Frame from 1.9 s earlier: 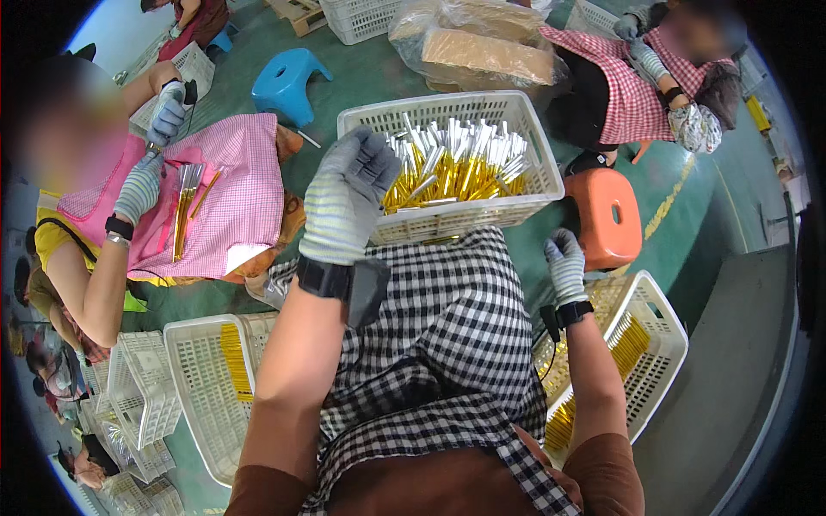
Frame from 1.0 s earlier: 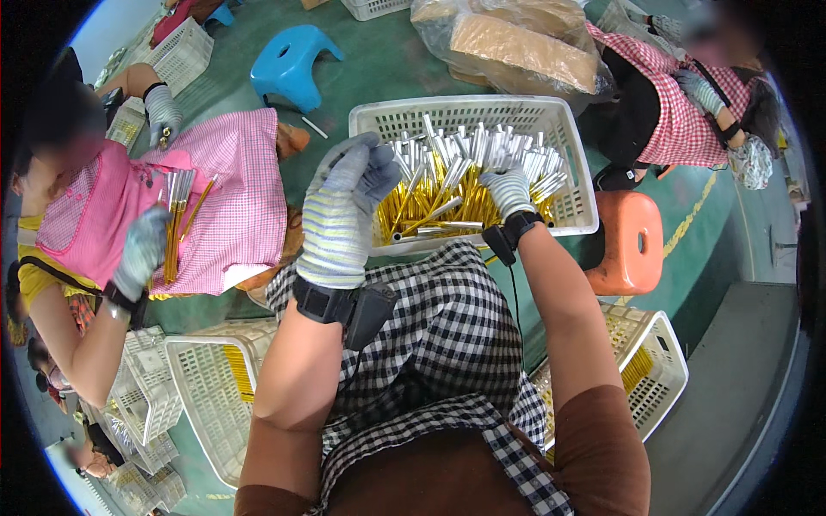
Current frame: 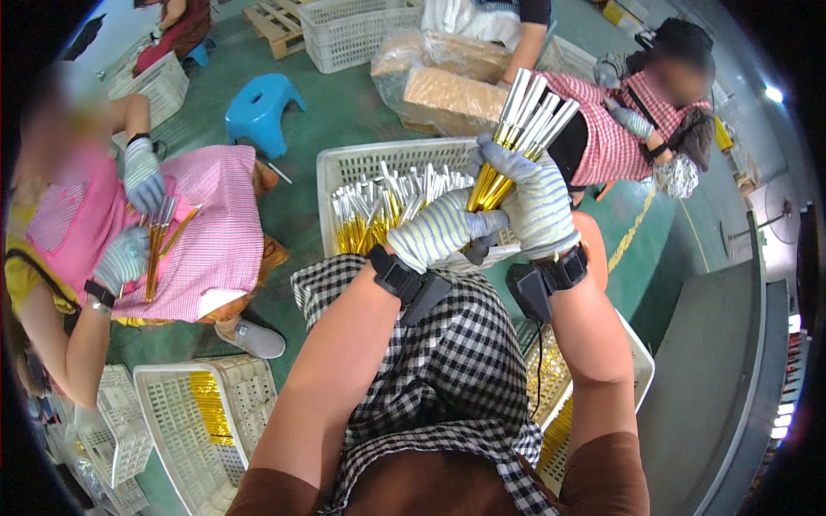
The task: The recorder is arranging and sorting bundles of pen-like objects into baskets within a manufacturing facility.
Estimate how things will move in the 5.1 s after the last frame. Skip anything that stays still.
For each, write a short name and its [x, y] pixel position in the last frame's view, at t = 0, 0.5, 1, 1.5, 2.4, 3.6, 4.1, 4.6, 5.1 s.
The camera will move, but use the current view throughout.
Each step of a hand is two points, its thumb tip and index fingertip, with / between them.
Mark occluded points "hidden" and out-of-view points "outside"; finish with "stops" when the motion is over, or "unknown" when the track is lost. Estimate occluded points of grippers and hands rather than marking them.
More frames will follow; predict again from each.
bundle of gold pen-like sticks: [515, 144] [504, 377] [408, 419] [392, 395] [439, 444] [439, 394] [418, 439] [428, 446] [430, 445]
left hand: [508, 219]/[503, 223] [512, 444]/[515, 411] [433, 426]/[443, 400] [406, 418]/[398, 390] [331, 326]/[318, 300] [390, 456]/[388, 440] [390, 455]/[395, 425] [390, 468]/[394, 447] [337, 447]/[326, 425]
right hand: [496, 146]/[490, 136] [669, 197]/[548, 95] [431, 367]/[400, 331] [442, 425]/[429, 380] [485, 450]/[467, 428] [479, 434]/[470, 391] [464, 435]/[465, 418] [455, 460]/[448, 450] [500, 402]/[500, 389]

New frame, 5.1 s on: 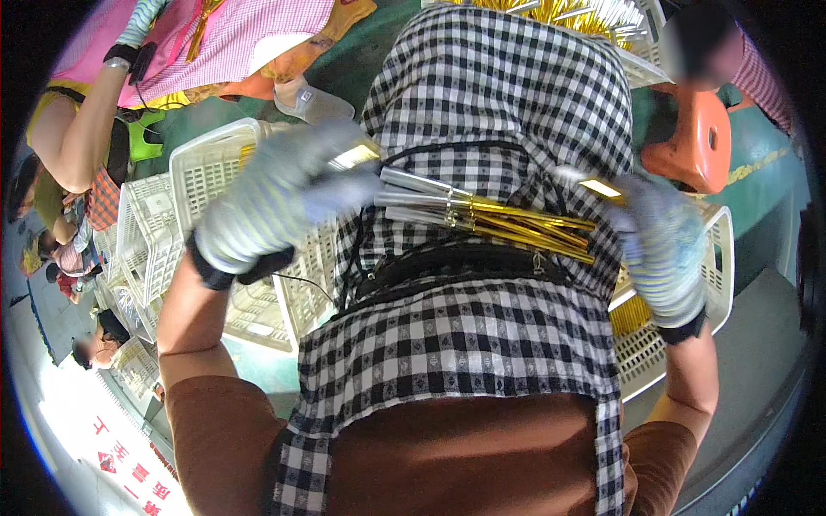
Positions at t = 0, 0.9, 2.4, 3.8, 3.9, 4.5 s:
bunch of silver tube caps: [351, 159] hidden [436, 227] [289, 135] [297, 155] [429, 232]
left hand: [368, 185]/[363, 158] [467, 242]/[478, 214] [418, 232]/[446, 211] [372, 175]/[362, 166] [371, 180]/[361, 169] [403, 245]/[442, 197]
right hand: [618, 212]/[625, 190] [534, 259]/[515, 249] [541, 186]/[534, 158] [620, 193]/[619, 172] [612, 193]/[615, 168] [521, 238]/[522, 225]

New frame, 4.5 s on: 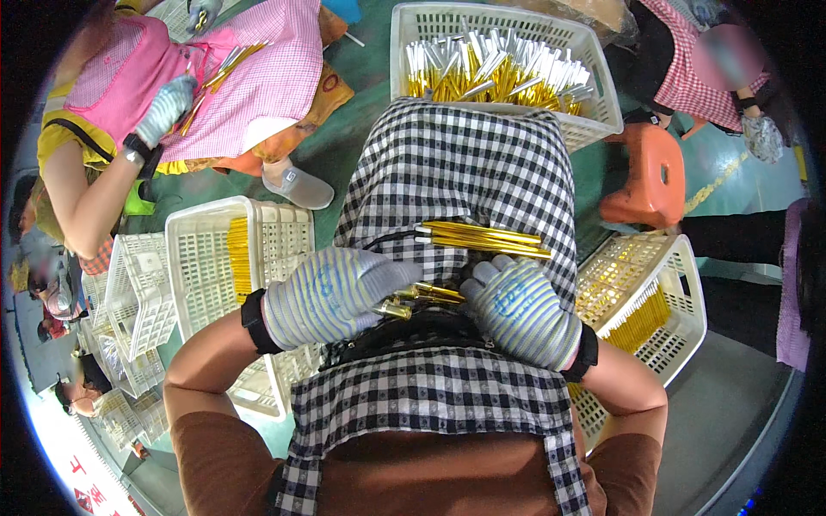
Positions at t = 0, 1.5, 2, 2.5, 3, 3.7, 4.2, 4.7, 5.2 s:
bundle of gold pen-like sticks: [483, 239] [483, 239] [443, 241] [441, 239] [436, 229] [492, 237] [500, 239] [603, 265] [645, 394]
bunch of silver tube caps: [398, 304] [295, 232] [385, 269] [403, 243] [387, 227] [373, 220] [379, 228] [389, 229] [363, 222]
left hand: [377, 316]/[406, 276] [340, 270]/[338, 269] [408, 306]/[404, 287] [421, 271]/[422, 242] [415, 245]/[413, 246] [403, 234]/[406, 239] [405, 243]/[412, 244] [414, 236]/[415, 249] [383, 192]/[380, 198]
right hand: [477, 303]/[477, 292] [558, 279]/[559, 266] [470, 274]/[459, 250] [464, 267]/[448, 238] [474, 239]/[462, 209] [487, 233]/[484, 203] [486, 236]/[483, 210] [589, 271]/[563, 258] [644, 389]/[639, 375]

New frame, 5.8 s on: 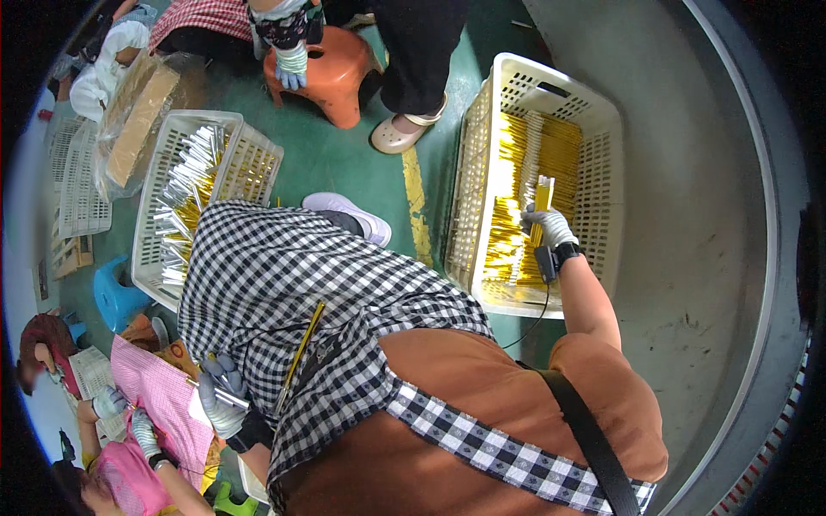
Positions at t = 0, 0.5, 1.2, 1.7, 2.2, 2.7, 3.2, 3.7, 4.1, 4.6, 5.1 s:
bundle of gold pen-like sticks: [539, 217] [516, 194] [500, 188] [503, 190] hidden hidden hidden hidden hidden hidden hidden
bunch of silver tube caps: [221, 393] [219, 395] [224, 397] [221, 398] [227, 401] [232, 427] [268, 416] [274, 410] [278, 415] [208, 437] [176, 386]
single gold pen-like stick: [306, 341] [306, 341] [306, 341] [306, 341] [306, 341] [306, 341] [270, 346] [282, 348] [275, 357] [274, 221] [276, 370]
left hand: [204, 376]/[214, 368] [198, 378]/[213, 373] [197, 383]/[209, 371] [196, 383]/[209, 374] [211, 389]/[224, 382] [240, 417]/[214, 394] [270, 414]/[253, 400] [274, 415]/[268, 400] [263, 409]/[257, 403] [213, 422]/[213, 418] [154, 371]/[157, 350]
right hand: [525, 212]/[528, 210] [520, 196]/[517, 193] [479, 205]/[488, 179] [479, 212]/[487, 187] [502, 173]/[507, 167] [336, 227]/[318, 214] [270, 338]/[269, 326] [282, 344]/[280, 332] [273, 361]/[289, 352] [273, 236]/[274, 223] [254, 371]/[229, 348]

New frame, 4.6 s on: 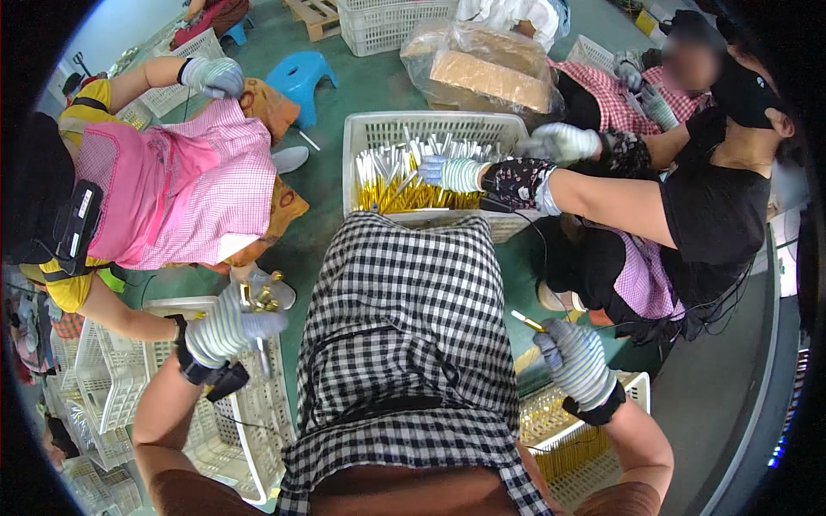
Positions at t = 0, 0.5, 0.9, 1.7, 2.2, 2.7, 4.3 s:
bunch of silver tube caps: [261, 313] [358, 284] [425, 234] [480, 254] [483, 241] [443, 240] hidden
single gold pen-like stick: [542, 330] [412, 384] [412, 384] [412, 384] hidden hidden [412, 361]
left hand: [295, 322]/[290, 313] [378, 255]/[388, 242] [452, 237]/[441, 193] [387, 184]/[381, 167] [397, 185]/[400, 176] [398, 187]/[404, 178] [398, 181]/[406, 173]
right hand: [536, 339]/[540, 331] [426, 378]/[427, 336] [435, 297]/[475, 218] [475, 264]/[462, 245] [489, 231]/[477, 214] [448, 230]/[433, 219] [421, 366]/[418, 355]

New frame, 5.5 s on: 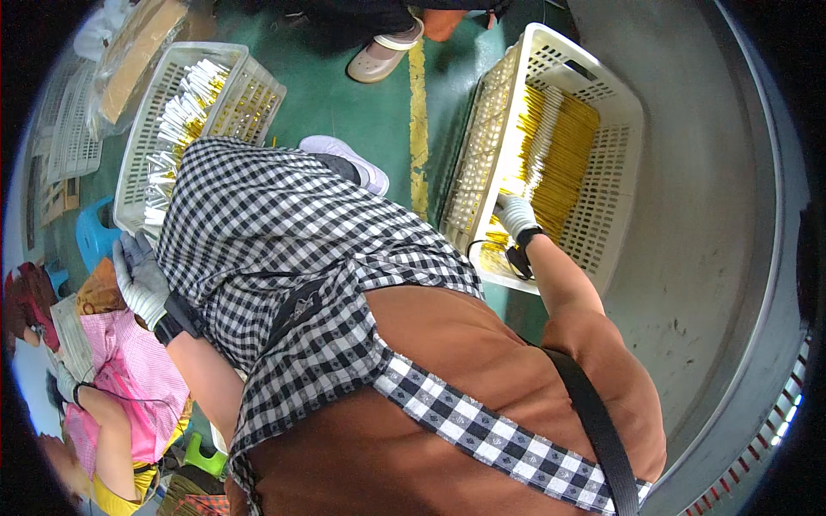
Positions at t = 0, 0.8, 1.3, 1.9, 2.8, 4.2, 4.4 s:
right hand: [492, 206]/[495, 202] [530, 215]/[539, 213] [537, 203]/[541, 206] [517, 210]/[547, 213] [519, 207]/[549, 210] [534, 231]/[539, 231] [531, 219]/[533, 214]

